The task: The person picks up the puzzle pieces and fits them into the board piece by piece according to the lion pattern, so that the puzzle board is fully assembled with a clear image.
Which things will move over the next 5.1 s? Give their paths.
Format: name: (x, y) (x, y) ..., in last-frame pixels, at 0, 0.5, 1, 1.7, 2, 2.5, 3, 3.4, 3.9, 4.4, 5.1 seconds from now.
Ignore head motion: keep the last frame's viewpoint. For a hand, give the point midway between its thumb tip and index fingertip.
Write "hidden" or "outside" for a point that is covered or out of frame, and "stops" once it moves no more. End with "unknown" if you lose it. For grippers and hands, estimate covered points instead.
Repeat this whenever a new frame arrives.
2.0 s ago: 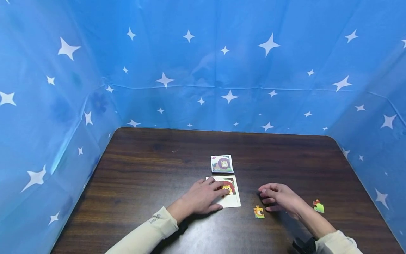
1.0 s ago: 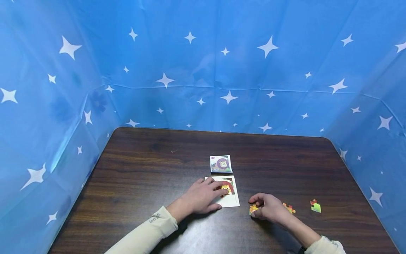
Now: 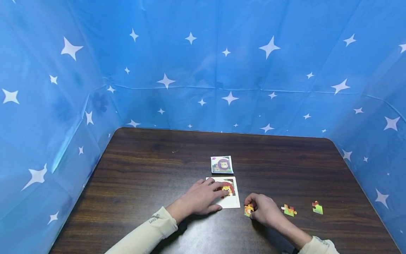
yellow-orange puzzle piece with green edge: (249, 210) (246, 208) (244, 190) (230, 188) (226, 189) (216, 197) stops
left hand: (220, 194) (220, 195) (220, 194) (210, 191) (209, 191) (208, 191) (208, 191) (208, 191) (209, 192) (208, 197) (210, 198)
right hand: (242, 205) (240, 199) (238, 182) (226, 178) (221, 180) (211, 188) (210, 191) (211, 190) (219, 179) (226, 177) (223, 182)

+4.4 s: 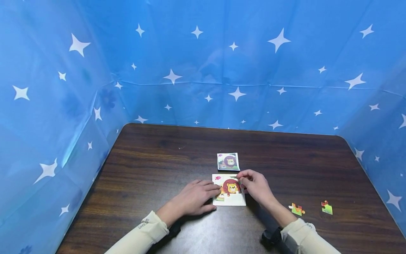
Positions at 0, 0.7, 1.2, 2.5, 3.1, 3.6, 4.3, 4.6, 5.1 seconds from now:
right hand: (232, 175) (229, 179) (229, 179) (228, 179) (246, 169) (284, 167) (292, 192) (288, 193) (283, 197)

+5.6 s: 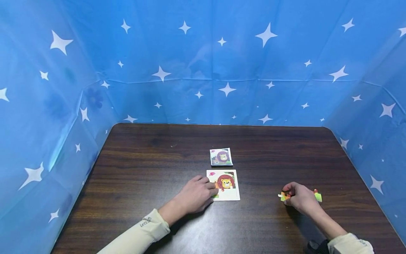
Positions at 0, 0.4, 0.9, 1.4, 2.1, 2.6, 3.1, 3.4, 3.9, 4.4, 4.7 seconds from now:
orange and green puzzle piece with side tabs: (285, 196) (281, 194) (275, 184) (258, 176) (231, 183) (225, 190) stops
right hand: (275, 192) (272, 188) (269, 177) (253, 167) (228, 174) (222, 181) (219, 183) (220, 183) (221, 179) (223, 175) (224, 175)

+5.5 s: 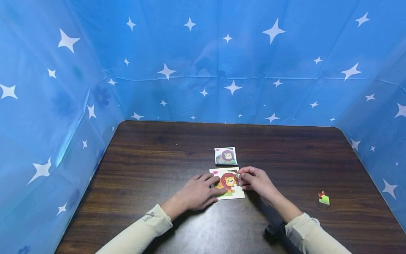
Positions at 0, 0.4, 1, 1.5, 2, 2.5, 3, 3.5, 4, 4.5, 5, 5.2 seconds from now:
green and red corner puzzle piece: (324, 198) (324, 198) (324, 198) (324, 198) (321, 198) (313, 195) (310, 192) (307, 190) (305, 186) (300, 181) (282, 173) (273, 172)
right hand: (234, 170) (261, 161) (301, 165) (318, 179) (308, 184) (302, 182) (297, 185) (296, 184) (293, 181) (292, 173) (274, 165) (266, 164)

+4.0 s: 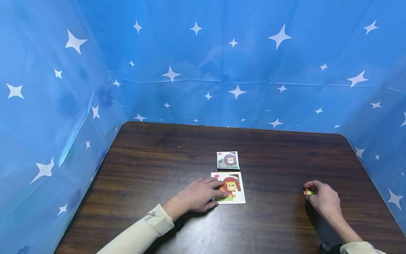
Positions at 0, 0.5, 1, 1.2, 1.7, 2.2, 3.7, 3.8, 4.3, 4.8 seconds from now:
green and red corner puzzle piece: (308, 193) (304, 188) (285, 179) (276, 178) (251, 183) (240, 192) (238, 195) stops
right hand: (296, 187) (295, 179) (277, 170) (269, 169) (246, 174) (235, 181) stops

